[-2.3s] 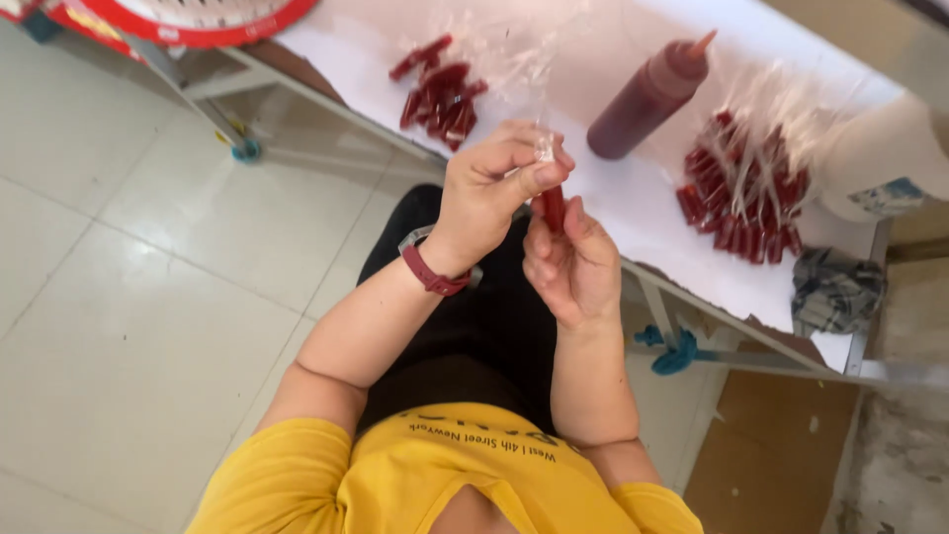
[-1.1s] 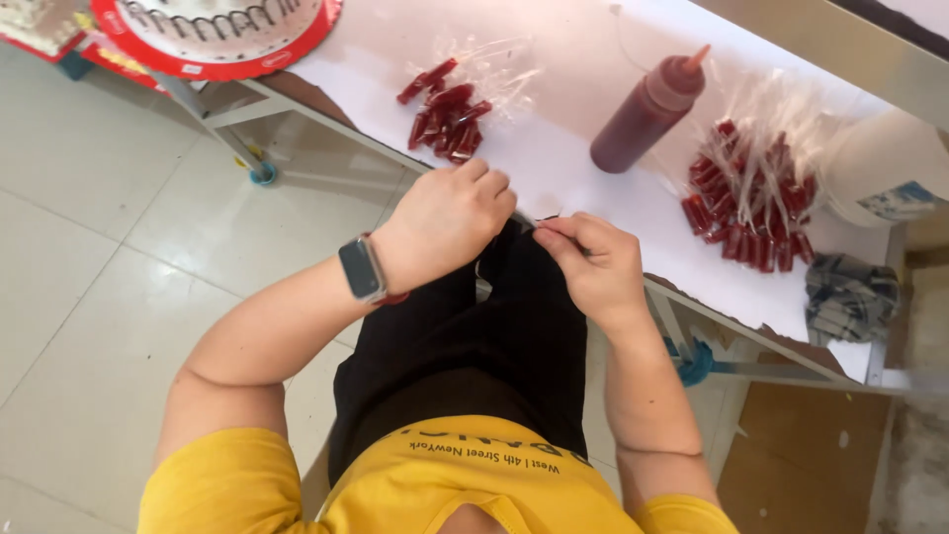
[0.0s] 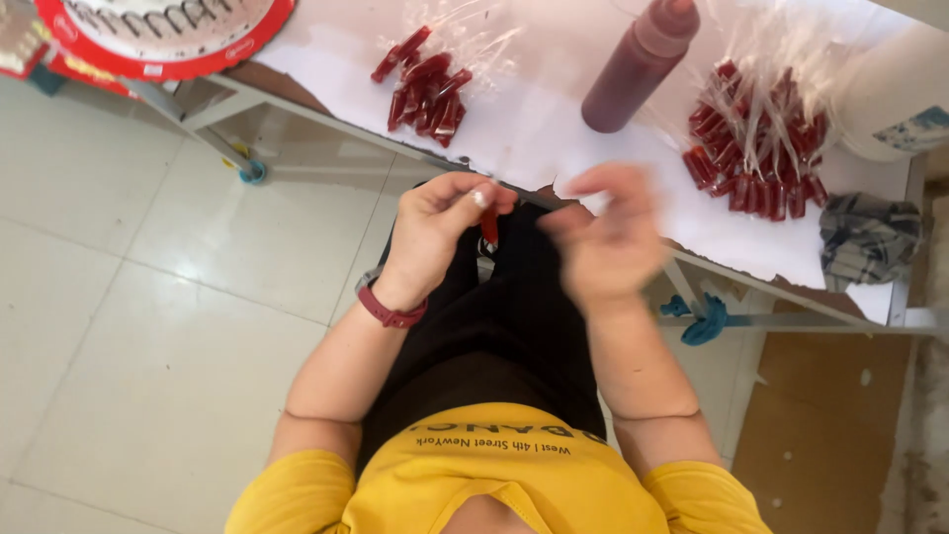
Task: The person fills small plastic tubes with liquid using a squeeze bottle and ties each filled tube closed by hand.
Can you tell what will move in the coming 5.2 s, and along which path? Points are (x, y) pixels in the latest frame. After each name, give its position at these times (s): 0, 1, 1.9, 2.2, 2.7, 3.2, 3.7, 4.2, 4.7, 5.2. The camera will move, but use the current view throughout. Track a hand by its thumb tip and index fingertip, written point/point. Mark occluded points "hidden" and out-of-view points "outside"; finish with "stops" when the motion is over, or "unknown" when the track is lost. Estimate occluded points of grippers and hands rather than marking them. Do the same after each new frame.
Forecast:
clear plastic tube of red liquid: (489, 220) (507, 215) (542, 257) (559, 240) (553, 250) (556, 206) (511, 216) (511, 202) (533, 192) (544, 204)
left hand: (489, 193)/(501, 194) (503, 221)/(502, 215) (541, 238)/(529, 250) (548, 231)/(521, 236) (545, 253)/(530, 237) (526, 188)/(530, 177) (513, 187)/(520, 178) (504, 209)/(514, 217) (524, 200)/(529, 194) (534, 198)/(537, 205)
right hand: (541, 204)/(584, 176) (508, 227)/(512, 215) (633, 251)/(615, 255) (641, 229)/(622, 232) (696, 146)/(674, 165) (544, 240)/(527, 236) (504, 213)/(525, 201) (520, 209)/(523, 207) (547, 202)/(540, 200) (540, 219)/(533, 220)

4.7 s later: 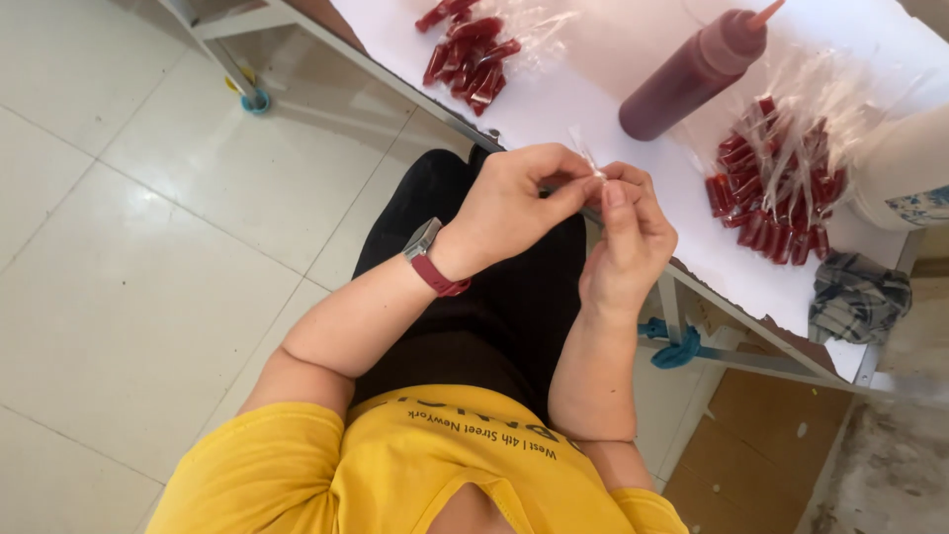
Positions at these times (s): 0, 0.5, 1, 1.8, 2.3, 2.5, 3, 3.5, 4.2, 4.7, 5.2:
clear plastic tube of red liquid: (596, 178) (601, 193) (593, 227) (560, 257) (652, 314) (722, 276) hidden hidden hidden hidden hidden
clear plastic tube of red liquid: (506, 49) (506, 49) (506, 49) (506, 49) (506, 49) (506, 49) (506, 49) (518, 65) (669, 151) (726, 211) (675, 219)
left hand: (587, 184)/(591, 179) (591, 184)/(590, 193) (598, 210)/(604, 204) (599, 223)/(593, 241) (652, 317)/(655, 321) (633, 298)/(647, 273) (466, 186)/(479, 167) (417, 160)/(428, 141) (605, 178)/(620, 153) (646, 160)/(663, 190) (611, 190)/(622, 209)
right hand: (609, 190)/(600, 188) (596, 207)/(587, 207) (660, 200)/(641, 195) (714, 192)/(693, 192) (807, 281)/(787, 283) (842, 194)/(824, 193) (799, 137)/(810, 137) (549, 46)/(548, 61) (699, 110)/(674, 103) (688, 144)/(660, 142) (659, 142)/(641, 150)

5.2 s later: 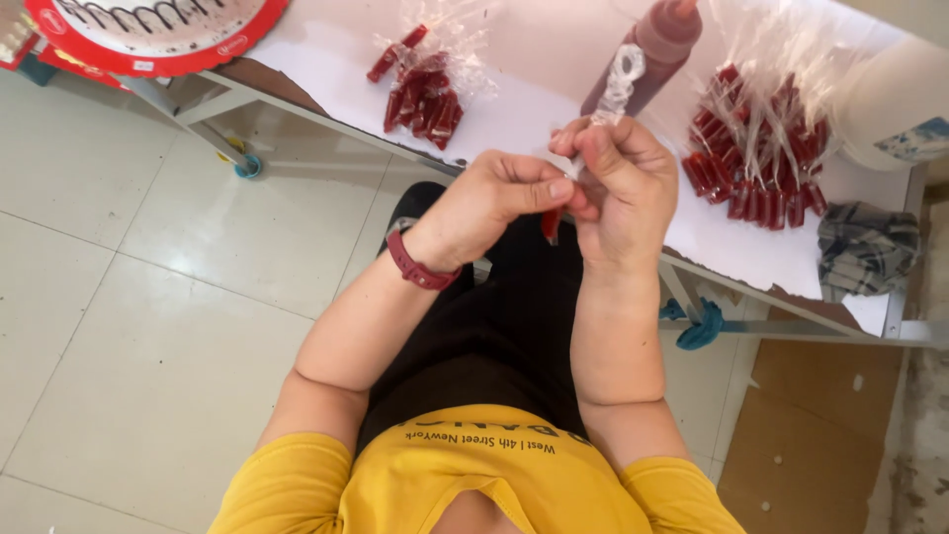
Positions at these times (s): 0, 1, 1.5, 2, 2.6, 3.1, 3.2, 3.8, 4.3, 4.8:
clear plastic tube of red liquid: (556, 211) (521, 202) (535, 212) (520, 190) (539, 239) (524, 204) (524, 220) (514, 179) (513, 185) (542, 178)
left hand: (563, 183)/(580, 201) (548, 169)/(550, 172) (554, 212)/(551, 207) (516, 178)/(527, 175) (541, 225)/(550, 220) (531, 199)/(538, 201) (521, 212)/(528, 212) (509, 169)/(533, 172) (516, 187)/(524, 185) (537, 180)/(534, 178)
right hand: (598, 130)/(586, 140) (595, 192)/(530, 196) (575, 224)/(565, 201) (518, 213)/(544, 189) (502, 246)/(505, 252) (636, 223)/(648, 214) (640, 225)/(652, 215) (507, 190)/(528, 175) (532, 190)/(536, 191) (550, 189)/(552, 184)

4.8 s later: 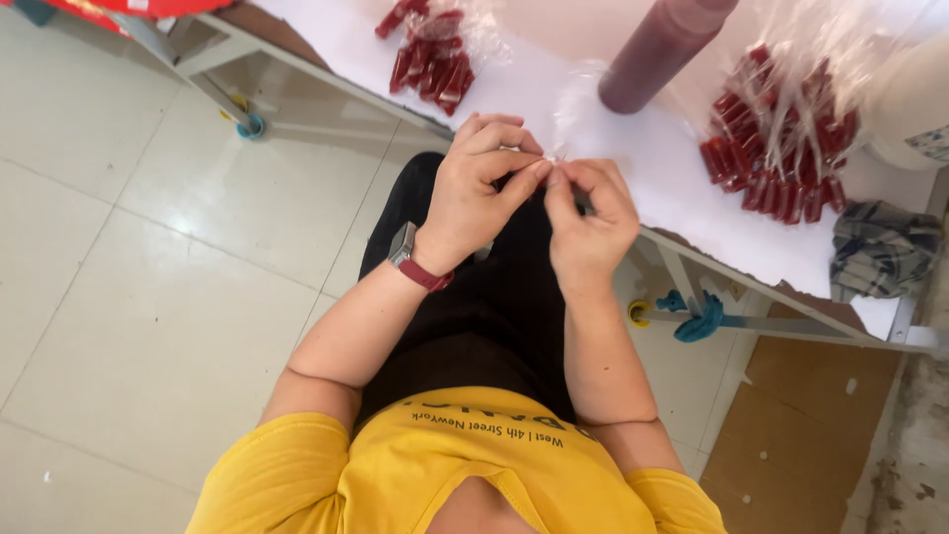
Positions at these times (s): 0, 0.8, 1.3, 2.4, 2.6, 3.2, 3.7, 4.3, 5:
clear plastic tube of red liquid: (550, 162) (543, 225) (569, 240) (579, 158) (582, 102) (546, 173) (550, 164) (540, 194) (535, 214)
left hand: (541, 166)/(537, 164) (533, 224)/(524, 229) (578, 224)/(562, 214) (586, 174)/(579, 164) (592, 101)/(595, 83) (550, 133)/(562, 120) (542, 162)/(538, 129) (540, 172)/(525, 156) (553, 177)/(574, 176)
right hand: (553, 175)/(555, 170) (612, 196)/(596, 196) (664, 175)/(646, 177) (679, 143)/(673, 138) (630, 174)/(615, 171) (542, 162)/(565, 151) (560, 169)/(562, 167) (550, 183)/(557, 182) (610, 197)/(595, 187)

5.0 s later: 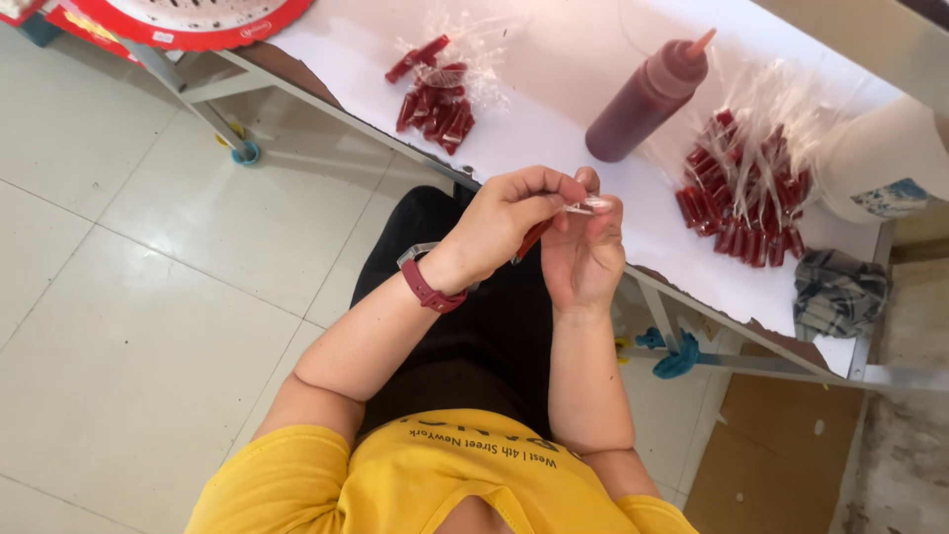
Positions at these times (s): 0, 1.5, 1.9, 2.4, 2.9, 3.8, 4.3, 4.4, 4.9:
clear plastic tube of red liquid: (540, 231) (796, 150) hidden hidden hidden hidden hidden hidden hidden
clear plastic tube of red liquid: hidden hidden hidden hidden (508, 183) (583, 238) (546, 193) (543, 190) (548, 205)
left hand: (557, 197)/(577, 198) (539, 242)/(549, 219) (435, 185)/(437, 159) (370, 167)/(373, 148) (536, 139)/(557, 115) (596, 212)/(615, 226) (538, 153)/(559, 173) (537, 155)/(557, 178) (548, 181)/(554, 181)
right hand: (613, 219)/(598, 209) (810, 106)/(822, 108) (807, 134)/(804, 132) (506, 55)/(510, 55) (582, 63)/(574, 57) (665, 114)/(643, 118) (640, 136)/(578, 139) (602, 179)/(535, 192) (571, 221)/(541, 196)

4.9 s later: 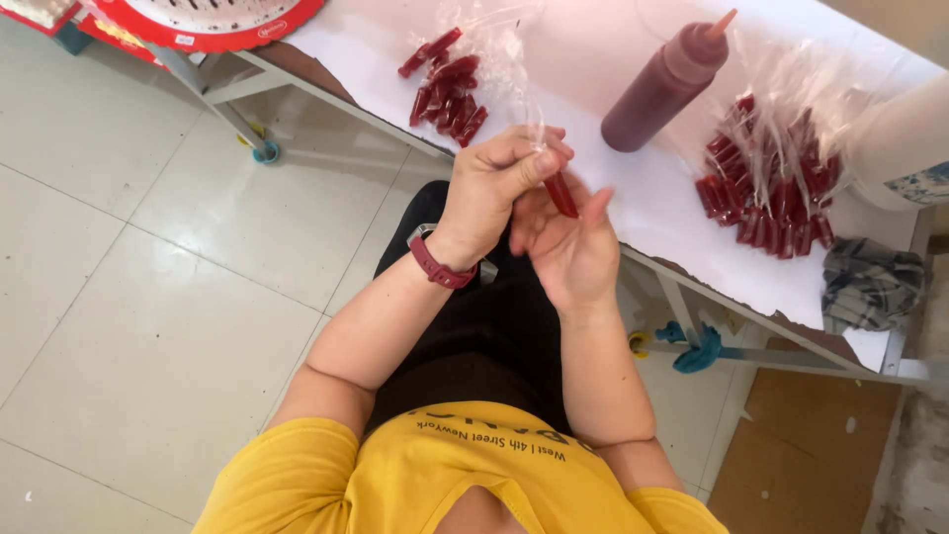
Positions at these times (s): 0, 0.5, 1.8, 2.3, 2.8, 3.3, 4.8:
clear plastic tube of red liquid: (556, 184) (569, 172) (504, 211) (526, 193) (559, 135) (552, 176) (571, 219)
left hand: (556, 158)/(563, 158) (577, 169)/(579, 163) (531, 186)/(539, 197) (529, 175)/(542, 179) (553, 130)/(580, 137) (545, 181)/(553, 186) (577, 212)/(557, 199)
right hand: (580, 200)/(548, 174) (601, 184)/(573, 154) (607, 180)/(619, 172) (679, 156)/(699, 139) (556, 146)/(564, 142) (553, 195)/(561, 189) (732, 124)/(699, 142)

